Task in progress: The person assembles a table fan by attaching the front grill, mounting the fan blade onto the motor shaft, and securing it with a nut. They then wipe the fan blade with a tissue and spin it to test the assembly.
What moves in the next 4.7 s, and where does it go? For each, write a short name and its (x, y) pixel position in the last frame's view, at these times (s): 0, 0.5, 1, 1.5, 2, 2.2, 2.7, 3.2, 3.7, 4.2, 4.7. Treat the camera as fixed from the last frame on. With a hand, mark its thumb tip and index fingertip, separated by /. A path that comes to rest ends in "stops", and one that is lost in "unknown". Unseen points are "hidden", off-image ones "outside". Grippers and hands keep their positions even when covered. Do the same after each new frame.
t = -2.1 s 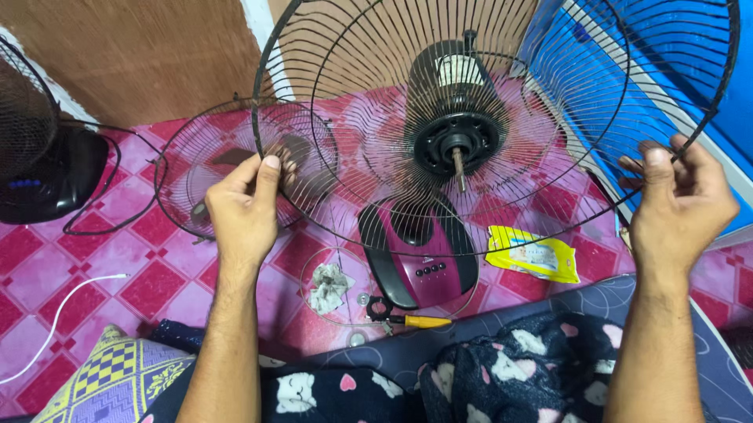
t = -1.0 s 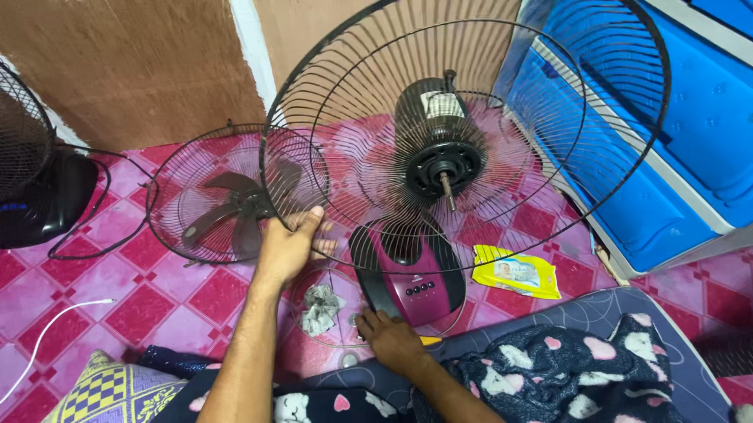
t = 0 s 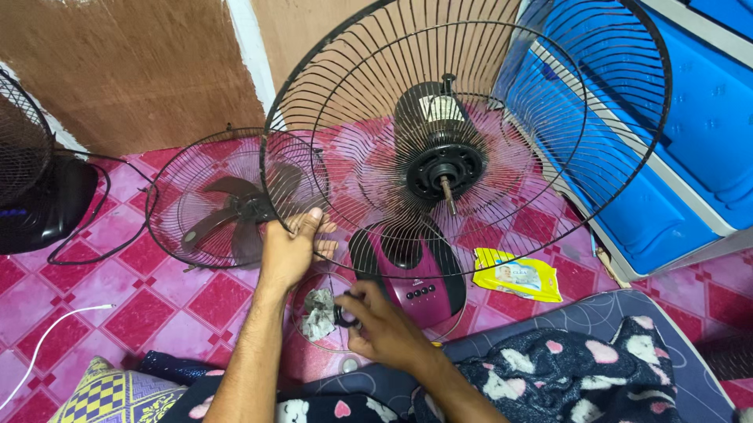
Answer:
black plastic ring nut: (346, 314) (461, 227) (448, 190) (444, 180) stops
right hand: (353, 335)/(337, 301) (450, 242)/(475, 205) (435, 208)/(463, 172) (432, 199)/(460, 162) (426, 193)/(466, 165) (428, 195)/(467, 165) (425, 193)/(466, 170) (416, 196)/(459, 208) (431, 202)/(467, 181) (449, 215)/(464, 167) (456, 219)/(470, 178)

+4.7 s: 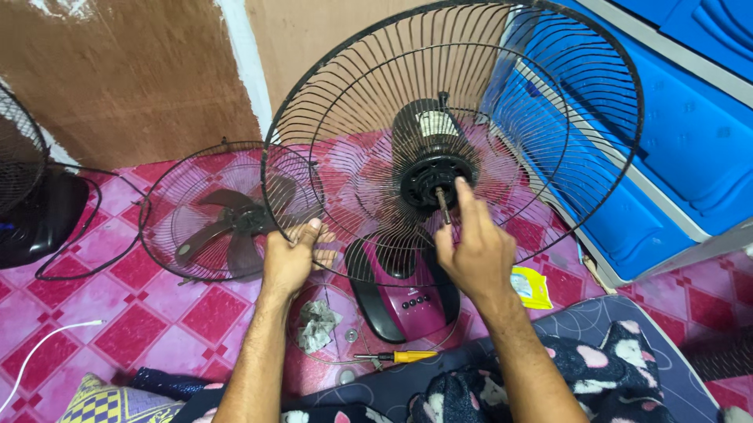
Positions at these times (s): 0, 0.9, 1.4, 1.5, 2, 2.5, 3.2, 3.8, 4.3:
right hand: (452, 228)/(465, 189) (462, 230)/(462, 207) (459, 234)/(452, 211) (453, 242)/(443, 235) (467, 223)/(457, 172) (444, 209)/(451, 174) (437, 210)/(459, 178) (447, 219)/(467, 185) (421, 226)/(438, 217)

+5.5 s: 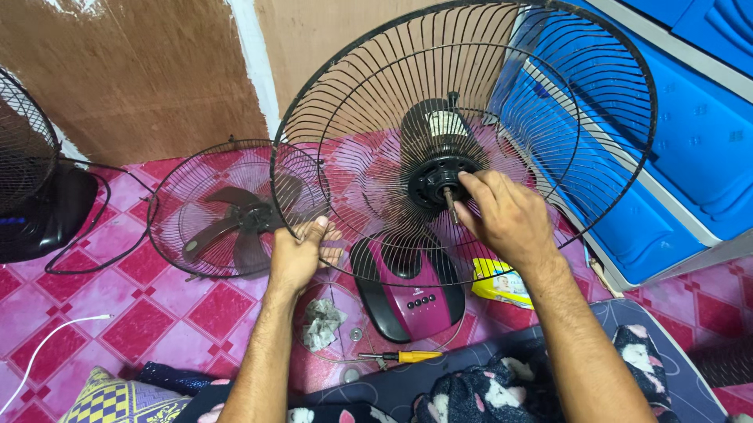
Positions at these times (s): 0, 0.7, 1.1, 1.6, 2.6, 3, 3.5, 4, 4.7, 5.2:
right hand: (458, 204)/(466, 173) (437, 205)/(475, 185) (426, 201)/(469, 194) (452, 211)/(466, 166) (458, 201)/(462, 167) (436, 205)/(472, 174) (427, 203)/(469, 178) (453, 204)/(477, 178) (452, 195)/(487, 190) (458, 194)/(489, 190)

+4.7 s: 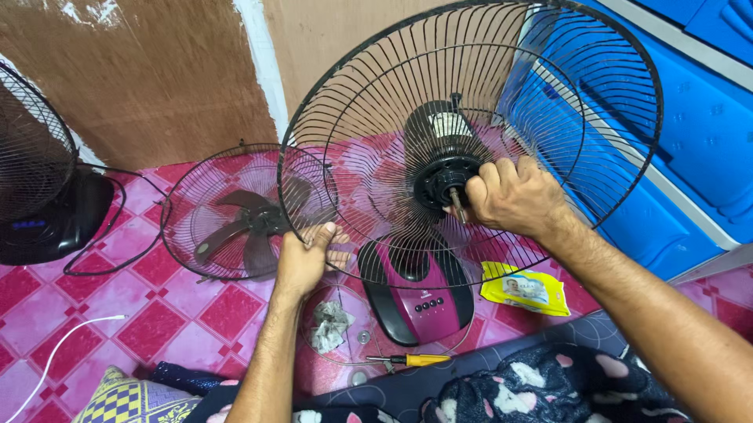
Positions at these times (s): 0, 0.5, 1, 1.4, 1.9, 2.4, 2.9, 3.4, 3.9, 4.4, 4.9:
left hand: (332, 226)/(339, 231) (333, 227)/(340, 234) (330, 225)/(338, 229) (331, 226)/(339, 230) (329, 226)/(339, 230) (328, 226)/(338, 230) (319, 217)/(316, 210) (308, 212)/(317, 199) (309, 205)/(317, 196) (308, 207)/(319, 201) (307, 212)/(318, 207)
right hand: (456, 199)/(492, 194) (462, 198)/(494, 194) (445, 205)/(487, 190) (433, 203)/(483, 196) (426, 201)/(478, 198) (423, 196)/(474, 202) (465, 211)/(479, 174) (613, 172)/(653, 164) (600, 184)/(604, 195) (606, 185)/(613, 181) (605, 177)/(606, 183)

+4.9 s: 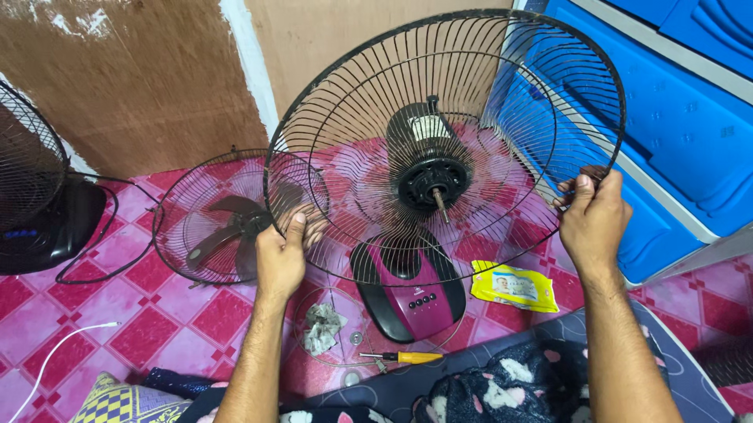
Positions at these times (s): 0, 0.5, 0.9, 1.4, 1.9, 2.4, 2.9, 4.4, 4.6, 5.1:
left hand: (300, 216)/(311, 211) (295, 213)/(267, 201) (420, 217)/(412, 179) (292, 165)/(247, 120) (292, 177)/(309, 183) (293, 180)/(308, 183) (289, 182)/(307, 184) (293, 186)/(303, 189) stops
right hand: (583, 175)/(585, 181) (559, 196)/(575, 166) (457, 197)/(439, 172) (421, 204)/(436, 174) (418, 197)/(436, 172) (414, 192)/(443, 168) (409, 188)/(448, 170) (412, 187)/(452, 198) (411, 186)/(449, 200) (411, 178)/(443, 195)

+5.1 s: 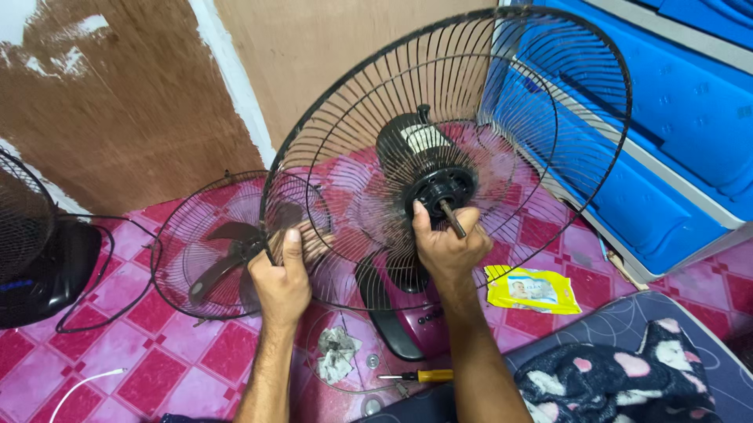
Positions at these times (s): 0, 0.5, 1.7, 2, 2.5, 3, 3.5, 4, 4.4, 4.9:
black wire rear fan grill: (445, 159) (439, 167) (444, 162) (444, 163) (440, 166) (435, 168) (434, 162) (433, 165) (428, 170) (436, 165)
black plastic ring nut: (442, 201) (436, 210) (430, 213) stops
left hand: (293, 231)/(300, 228) (290, 229)/(299, 226) (286, 223)/(301, 221) (286, 223)/(300, 221) (285, 224)/(300, 222) (282, 222)/(298, 220) (283, 217)/(294, 220) (282, 216)/(292, 217) (280, 221)/(293, 219) (282, 226)/(293, 226)
right hand: (412, 204)/(448, 219) (417, 216)/(450, 191) (442, 217)/(428, 191) (448, 211)/(435, 193) (436, 219)/(433, 193) (441, 237)/(444, 201) (597, 210)/(611, 202) (591, 214)/(599, 220) (587, 216)/(594, 226) (589, 211)/(593, 221)

